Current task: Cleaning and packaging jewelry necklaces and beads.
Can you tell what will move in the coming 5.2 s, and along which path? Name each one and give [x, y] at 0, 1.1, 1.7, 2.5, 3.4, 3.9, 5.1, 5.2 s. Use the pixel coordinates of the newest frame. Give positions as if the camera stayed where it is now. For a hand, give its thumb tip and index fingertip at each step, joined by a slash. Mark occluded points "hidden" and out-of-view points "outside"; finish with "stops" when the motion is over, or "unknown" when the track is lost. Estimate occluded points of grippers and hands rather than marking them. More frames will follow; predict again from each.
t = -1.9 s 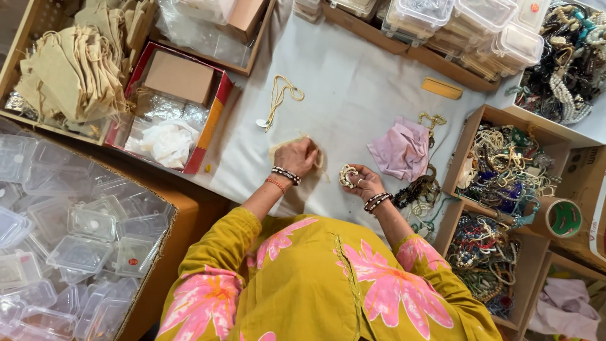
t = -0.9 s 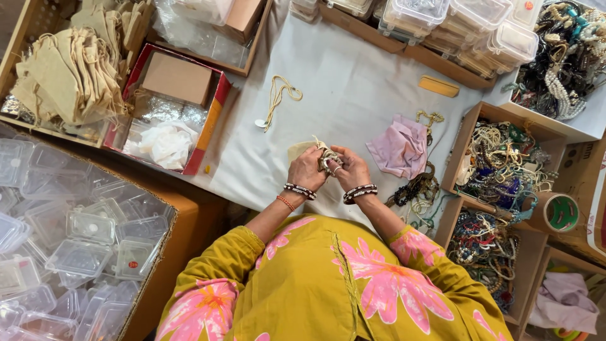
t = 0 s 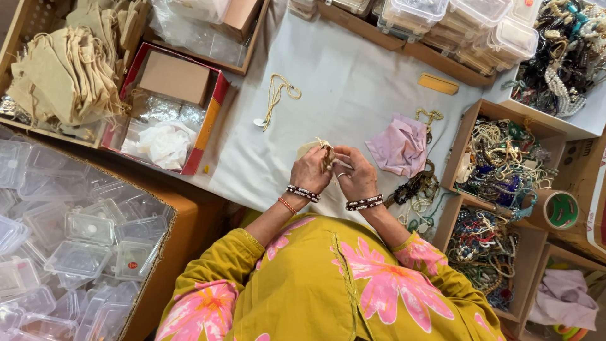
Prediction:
beige drawstring pouch: [312, 152] [336, 163] [341, 154] [340, 176] [330, 163] [329, 160] [340, 156] [339, 157]
left hand: [330, 166]/[327, 156] [298, 128]/[323, 125] [328, 162]/[331, 163] [321, 159]/[331, 155] [321, 156]/[323, 154] [321, 156]/[322, 152] [311, 154]/[317, 153] [314, 152]/[319, 152]
right hand: [337, 167]/[338, 148] [349, 170]/[342, 166] [354, 164]/[348, 158] [353, 164]/[351, 164] [356, 172]/[350, 174] [337, 176]/[343, 148] [350, 162]/[347, 154] [350, 162]/[346, 154]

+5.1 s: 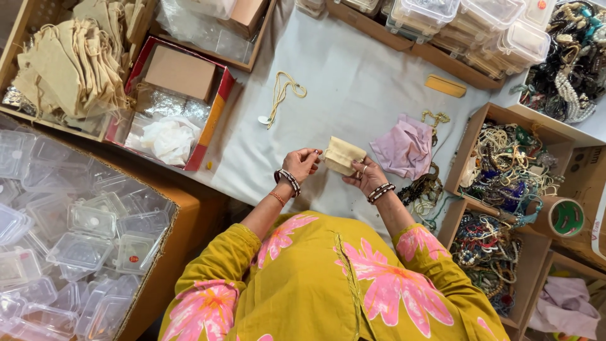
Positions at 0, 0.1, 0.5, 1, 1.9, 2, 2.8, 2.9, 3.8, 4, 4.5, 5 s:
clear plastic box with red sticker: [135, 254] [135, 254] [135, 254] [135, 254] [135, 254] [135, 254] [135, 254] [135, 254] [131, 254] [128, 255] [90, 197] [135, 156]
left hand: [315, 153]/[321, 152] [318, 151]/[324, 151] [322, 157]/[323, 144] [326, 159]/[322, 148] [329, 167]/[329, 159] [329, 168]/[329, 157] [166, 148]/[155, 137] [129, 162]/[112, 151] [156, 239]/[120, 233] [149, 255]/[126, 242] [71, 204]/[60, 208] [125, 171]/[117, 163]

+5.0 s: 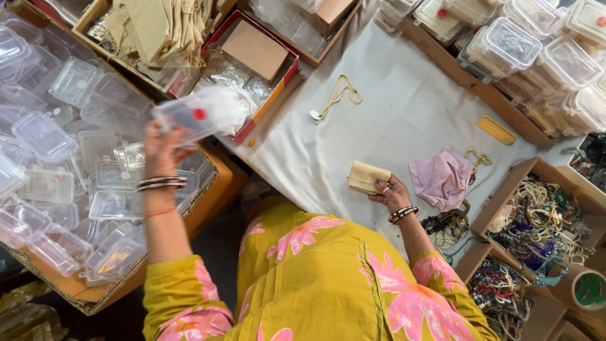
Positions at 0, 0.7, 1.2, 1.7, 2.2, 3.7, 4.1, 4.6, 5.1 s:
beige drawstring pouch: [368, 178] [376, 173] [377, 174] [349, 186] [350, 188] [358, 162] [357, 165] stops
clear plastic box with red sticker: [192, 116] [340, 151] [344, 148] [348, 154] [351, 155] [361, 159] stops
left hand: [179, 127]/[173, 119] [334, 169]/[329, 134] [336, 165]/[331, 140] [339, 168]/[338, 146] [332, 144]/[331, 138] [347, 170]/[345, 139] stops
right hand: [377, 181]/[374, 175] [385, 179]/[382, 173] [385, 179]/[382, 172] [359, 188]/[364, 156] [360, 190]/[368, 164] [368, 163]/[372, 158] [366, 161]/[373, 155] [366, 165]/[379, 153] [370, 170]/[374, 164]

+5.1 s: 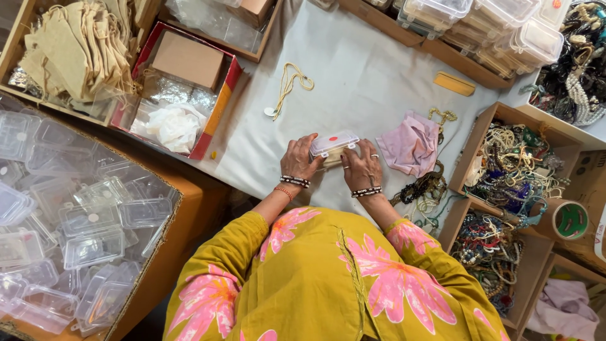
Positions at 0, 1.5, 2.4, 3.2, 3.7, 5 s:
clear plastic box with red sticker: [334, 149] [334, 149] [337, 158] [333, 161] [335, 164] [335, 158]
left hand: [322, 159]/[315, 134] [326, 170]/[322, 140] [318, 164]/[322, 145] [318, 177]/[323, 150] stops
right hand: [344, 157]/[346, 151] [348, 168]/[349, 162] [348, 168]/[355, 145] [359, 165]/[359, 158] [363, 165]/[363, 161] [362, 178]/[367, 154]

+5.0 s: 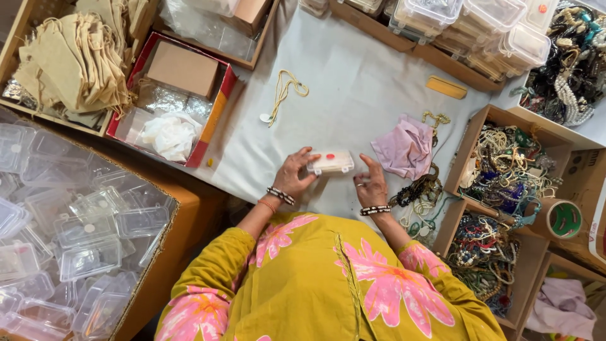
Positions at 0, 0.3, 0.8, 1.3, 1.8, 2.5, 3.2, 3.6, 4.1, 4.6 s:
clear plastic box with red sticker: [330, 163] [328, 155] [329, 154] [327, 151] [328, 155] [324, 154] [306, 46] [306, 26] stops
left hand: [315, 178]/[318, 156] [312, 162]/[313, 145] [315, 160]/[316, 146] [314, 153]/[318, 137] [313, 158]/[317, 142] [309, 157]/[299, 142] [284, 52]/[258, 39] [314, 139]/[313, 113] [308, 171]/[306, 142] [309, 171]/[306, 143]
right hand: [358, 181]/[362, 157] [346, 164]/[349, 144] [345, 163]/[348, 147] [345, 159]/[343, 145] [343, 164]/[345, 149] [342, 174]/[347, 156] [337, 168]/[340, 150] [337, 169]/[341, 151] [382, 169]/[381, 167] [431, 179]/[439, 164]

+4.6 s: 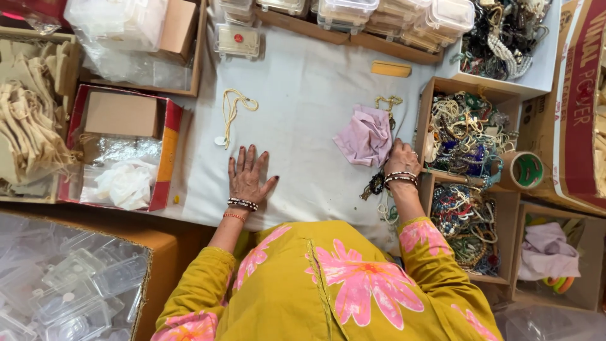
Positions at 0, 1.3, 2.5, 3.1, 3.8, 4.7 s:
dark multi-strand necklace: [393, 170] [305, 176] [281, 139] [272, 173] [285, 150] [283, 154]
pink cleaning cloth: [365, 136] [365, 136] [360, 125] [278, 148] [316, 126] [319, 100]
left hand: [275, 178]/[265, 152] [281, 173]/[289, 175] [261, 188]/[260, 192] [263, 196]/[258, 200] [260, 191]/[259, 190] [258, 189]/[258, 191]
right hand: [395, 155]/[399, 139] [338, 178]/[333, 176] [360, 136]/[352, 125] [289, 164]/[276, 147] [330, 137]/[322, 129] [331, 117]/[324, 110]

